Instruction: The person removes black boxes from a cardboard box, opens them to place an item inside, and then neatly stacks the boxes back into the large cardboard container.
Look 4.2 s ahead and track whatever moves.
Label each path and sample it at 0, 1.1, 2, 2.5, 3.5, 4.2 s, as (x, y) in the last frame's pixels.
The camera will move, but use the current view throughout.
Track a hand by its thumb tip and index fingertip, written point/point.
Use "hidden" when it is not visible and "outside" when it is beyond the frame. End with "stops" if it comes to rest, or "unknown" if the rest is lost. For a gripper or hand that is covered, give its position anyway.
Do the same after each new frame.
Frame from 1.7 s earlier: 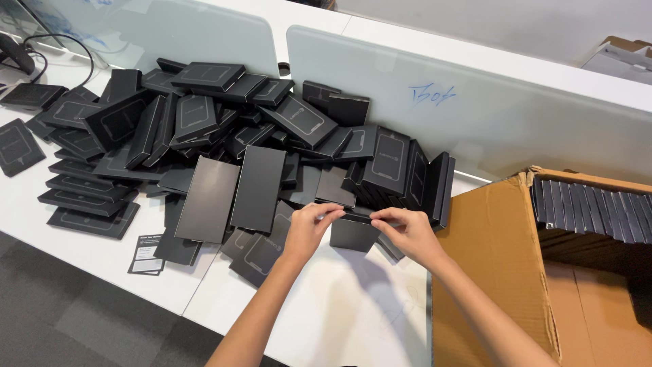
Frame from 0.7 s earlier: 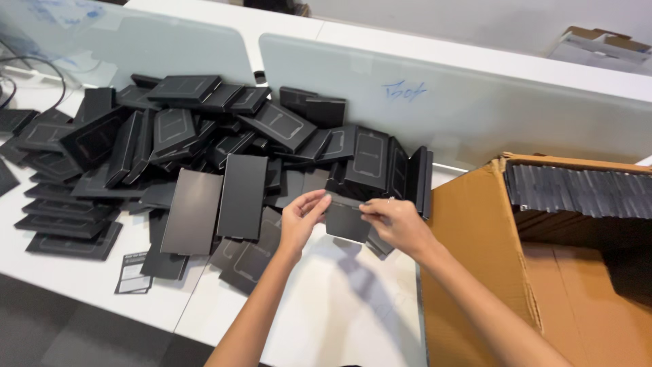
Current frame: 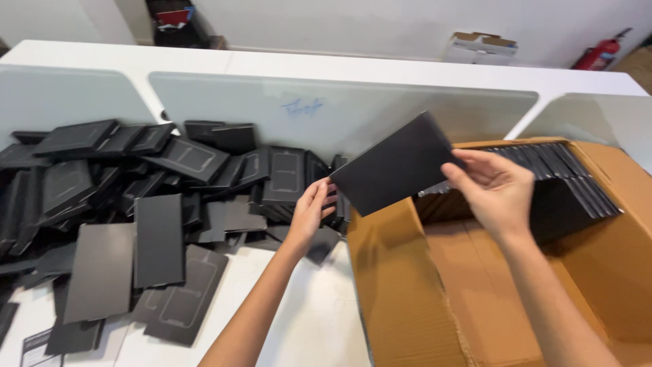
slim black box: (392, 165) (539, 220) (536, 215) (542, 234) stops
slim black box: (339, 190) (339, 190) (339, 190) (339, 190) (349, 191) (364, 182)
left hand: (322, 184)/(331, 179) (530, 235)/(560, 202) (522, 243)/(550, 208) (527, 207)/(542, 158) (329, 206)/(318, 192) (303, 202)/(299, 189)
right hand: (450, 169)/(456, 152) (587, 217)/(594, 212) (571, 207)/(594, 205) (527, 165)/(539, 158) (350, 221)/(364, 199) (384, 209)/(394, 176)

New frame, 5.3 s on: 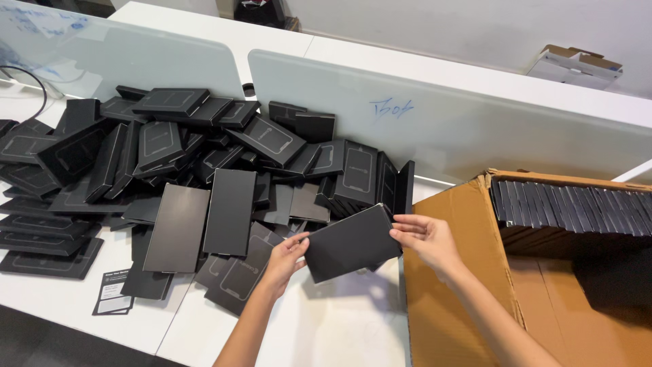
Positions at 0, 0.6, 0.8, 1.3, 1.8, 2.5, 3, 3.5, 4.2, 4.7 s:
slim black box: (352, 243) (345, 256) (344, 258) (349, 260) (347, 258) (349, 255) (348, 254) (353, 256) (356, 253) (358, 253)
left hand: (307, 240)/(311, 233) (345, 252)/(345, 240) (343, 253)/(343, 242) (342, 246)/(342, 244) (340, 237)/(338, 238) (333, 244)/(336, 231) (325, 241)/(326, 240) (332, 258)/(343, 255) (354, 246)/(343, 245) (355, 249)/(352, 247)
right hand: (395, 233)/(395, 218) (358, 253)/(353, 241) (360, 254)/(358, 244) (363, 248)/(360, 244) (359, 245)/(361, 244) (357, 232)/(377, 228) (362, 244)/(372, 236) (375, 254)/(378, 243) (374, 246)/(375, 238) (384, 248)/(373, 236)

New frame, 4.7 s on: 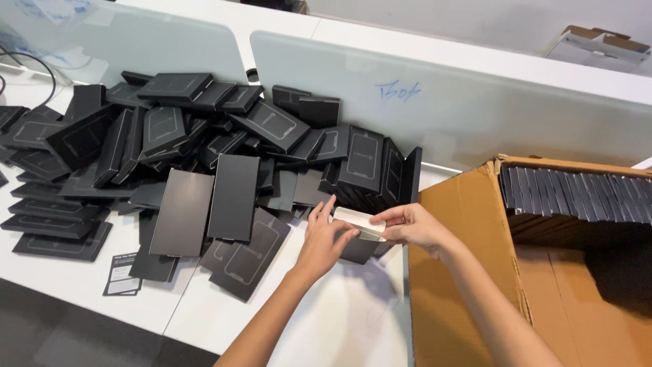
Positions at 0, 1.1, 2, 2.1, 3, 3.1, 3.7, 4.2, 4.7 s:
slim black box: (359, 240) (354, 228) (345, 230) (344, 230) (345, 229) (344, 229) stops
left hand: (356, 236)/(352, 233) (321, 204)/(325, 193) (326, 213)/(327, 212) (326, 214)/(328, 210) (330, 209)/(329, 208) (328, 208)/(329, 207) (331, 207)/(332, 199) (334, 212)/(338, 208) (337, 218)/(340, 212)
right hand: (384, 235)/(374, 223) (395, 216)/(375, 209) (369, 219)/(362, 209) (365, 221)/(361, 211) (358, 223)/(358, 212) (358, 221)/(354, 213) (356, 225)/(353, 223) (358, 210)/(360, 203) (361, 218)/(354, 210)

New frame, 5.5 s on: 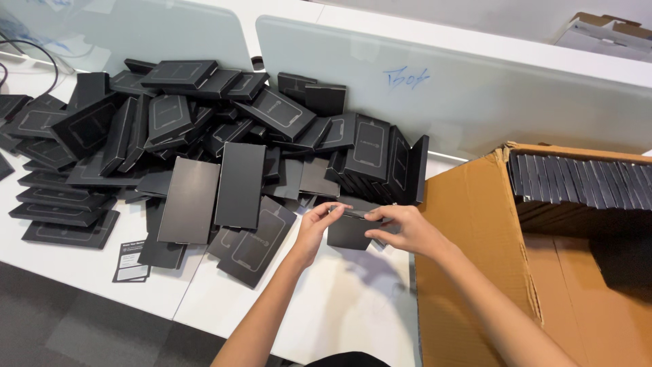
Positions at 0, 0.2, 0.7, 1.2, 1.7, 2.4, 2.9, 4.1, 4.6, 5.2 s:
slim black box: (351, 229) (351, 227) (393, 190) (582, 192) outside outside (644, 240) outside (642, 238) (642, 238)
left hand: (339, 209)/(348, 209) (341, 207)/(348, 208) (348, 193)/(357, 190) (482, 196)/(476, 175) (629, 240)/(630, 195) (638, 287)/outside (628, 284)/outside (637, 279)/outside (592, 218)/(598, 175) (362, 214)/(343, 177)
right hand: (370, 234)/(368, 218) (372, 229)/(371, 217) (439, 189)/(445, 176) outside outside outside outside outside (624, 199)/outside (388, 207)/(400, 173)

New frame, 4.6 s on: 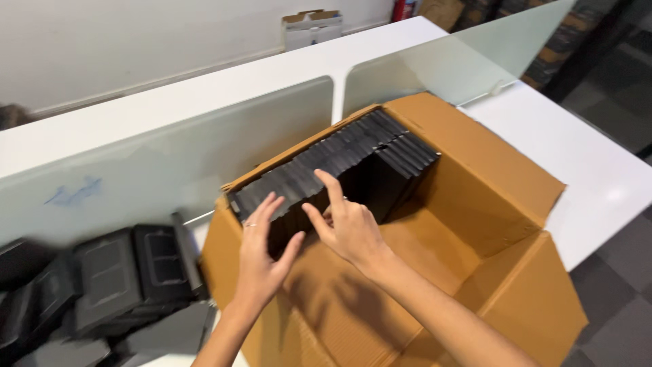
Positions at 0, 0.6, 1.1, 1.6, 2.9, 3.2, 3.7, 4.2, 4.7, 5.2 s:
left hand: (301, 236)/(279, 200) outside/(41, 359) outside outside outside outside outside outside outside outside
right hand: (307, 209)/(322, 169) (113, 358)/(111, 306) outside outside outside outside outside (122, 354)/(154, 323) outside/(94, 351) outside

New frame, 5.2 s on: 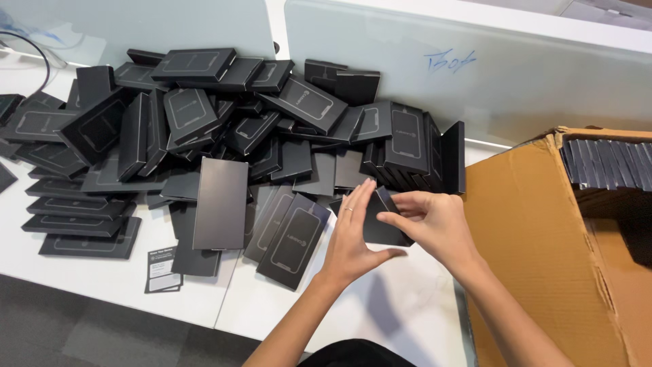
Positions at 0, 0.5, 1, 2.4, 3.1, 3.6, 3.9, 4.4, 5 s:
left hand: (405, 256)/(371, 184) (410, 250)/(374, 190) (398, 242)/(377, 209) (368, 203)/(367, 201) (377, 210)/(370, 196) (352, 194)/(346, 195) (355, 195)/(348, 190) (373, 203)/(362, 204) (375, 207)/(376, 205)
right hand: (386, 216)/(398, 196) (401, 236)/(401, 211) (381, 230)/(382, 224) (393, 216)/(386, 203) (399, 200)/(404, 196) (401, 205)/(402, 193) (408, 201)/(398, 190) stops

